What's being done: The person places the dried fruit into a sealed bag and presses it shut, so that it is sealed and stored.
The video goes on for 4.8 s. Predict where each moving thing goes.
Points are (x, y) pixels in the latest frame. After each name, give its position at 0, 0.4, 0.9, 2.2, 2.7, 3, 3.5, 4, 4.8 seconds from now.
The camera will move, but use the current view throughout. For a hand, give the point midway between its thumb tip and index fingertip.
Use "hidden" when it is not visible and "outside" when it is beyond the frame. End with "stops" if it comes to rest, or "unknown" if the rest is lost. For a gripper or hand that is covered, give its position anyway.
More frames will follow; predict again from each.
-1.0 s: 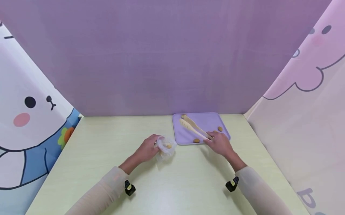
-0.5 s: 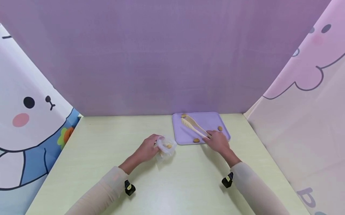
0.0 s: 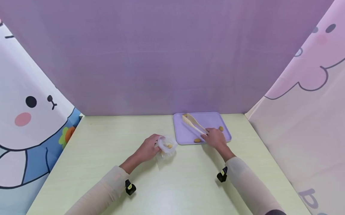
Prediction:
cream plastic tongs: (194, 125) (193, 122) (190, 122) (191, 121) (193, 123) (193, 123) (189, 124) (186, 125) (186, 126)
brown almond: (185, 115) (185, 115) (185, 115) (184, 114) (183, 120) (177, 121) stops
right hand: (203, 136) (199, 131) (197, 128) (197, 130) (200, 132) (200, 134) (196, 135) stops

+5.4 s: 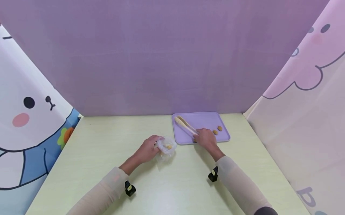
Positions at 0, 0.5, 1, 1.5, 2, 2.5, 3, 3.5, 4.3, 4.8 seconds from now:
cream plastic tongs: (187, 126) (188, 126) (189, 127) (189, 128) (186, 131) (185, 135) (184, 142) (185, 144) (188, 141) (196, 139)
brown almond: (177, 119) (178, 119) (178, 119) (177, 119) (172, 122) (169, 126) (166, 134) (166, 137) hidden hidden
right hand: (194, 136) (195, 135) (196, 136) (197, 136) (195, 139) (196, 144) (195, 150) (196, 152) (198, 150) (205, 148)

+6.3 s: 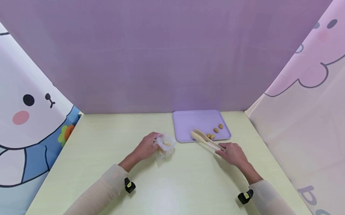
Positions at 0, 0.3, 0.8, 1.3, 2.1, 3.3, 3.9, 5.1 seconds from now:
cream plastic tongs: (207, 140) (207, 139) (206, 137) (204, 136) (198, 136) (189, 139) (188, 139) (199, 137)
brown almond: (196, 136) (195, 134) (193, 131) (191, 129) (185, 128) (172, 132) (172, 143) (172, 144)
right hand: (215, 149) (215, 148) (214, 147) (212, 146) (208, 145) (198, 150) (197, 149) (208, 147)

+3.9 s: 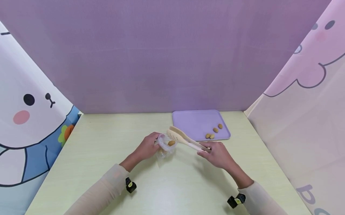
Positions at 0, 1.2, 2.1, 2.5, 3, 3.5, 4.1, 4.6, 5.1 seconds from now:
cream plastic tongs: (187, 139) (199, 137) (207, 138) (209, 138) (215, 137) (217, 138) (214, 136) stops
brown almond: (212, 137) (212, 137) (212, 137) (212, 137) (212, 137) (212, 137) (212, 137) (212, 137) (206, 131)
right hand: (197, 149) (207, 147) (215, 148) (218, 148) (223, 147) (225, 148) (222, 145) stops

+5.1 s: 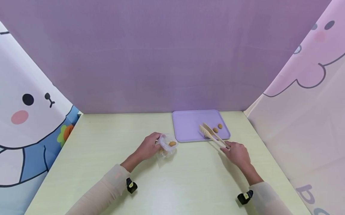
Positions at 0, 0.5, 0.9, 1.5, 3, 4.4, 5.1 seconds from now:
cream plastic tongs: (213, 136) (211, 134) (206, 133) (197, 134) (181, 139) (199, 133) (211, 132)
brown almond: (206, 131) (201, 125) (194, 124) (184, 124) (166, 129) (172, 145) (173, 145)
right hand: (222, 145) (219, 143) (214, 143) (205, 145) (189, 148) (207, 144) (220, 143)

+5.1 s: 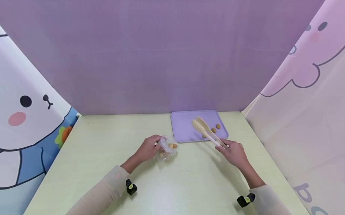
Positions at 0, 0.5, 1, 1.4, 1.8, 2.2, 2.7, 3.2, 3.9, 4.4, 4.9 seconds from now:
cream plastic tongs: (209, 133) (215, 134) (219, 136) (221, 138) (218, 139) (217, 139) (216, 138) (213, 135) (203, 137) (195, 142) (192, 146)
brown almond: (204, 136) (204, 136) (204, 136) (204, 136) (204, 136) (204, 134) (203, 131) (199, 127) (187, 129) (177, 135) (172, 140)
right hand: (217, 143) (222, 144) (226, 147) (227, 148) (226, 150) (225, 149) (225, 147) (221, 145) (212, 147) (206, 151) (202, 155)

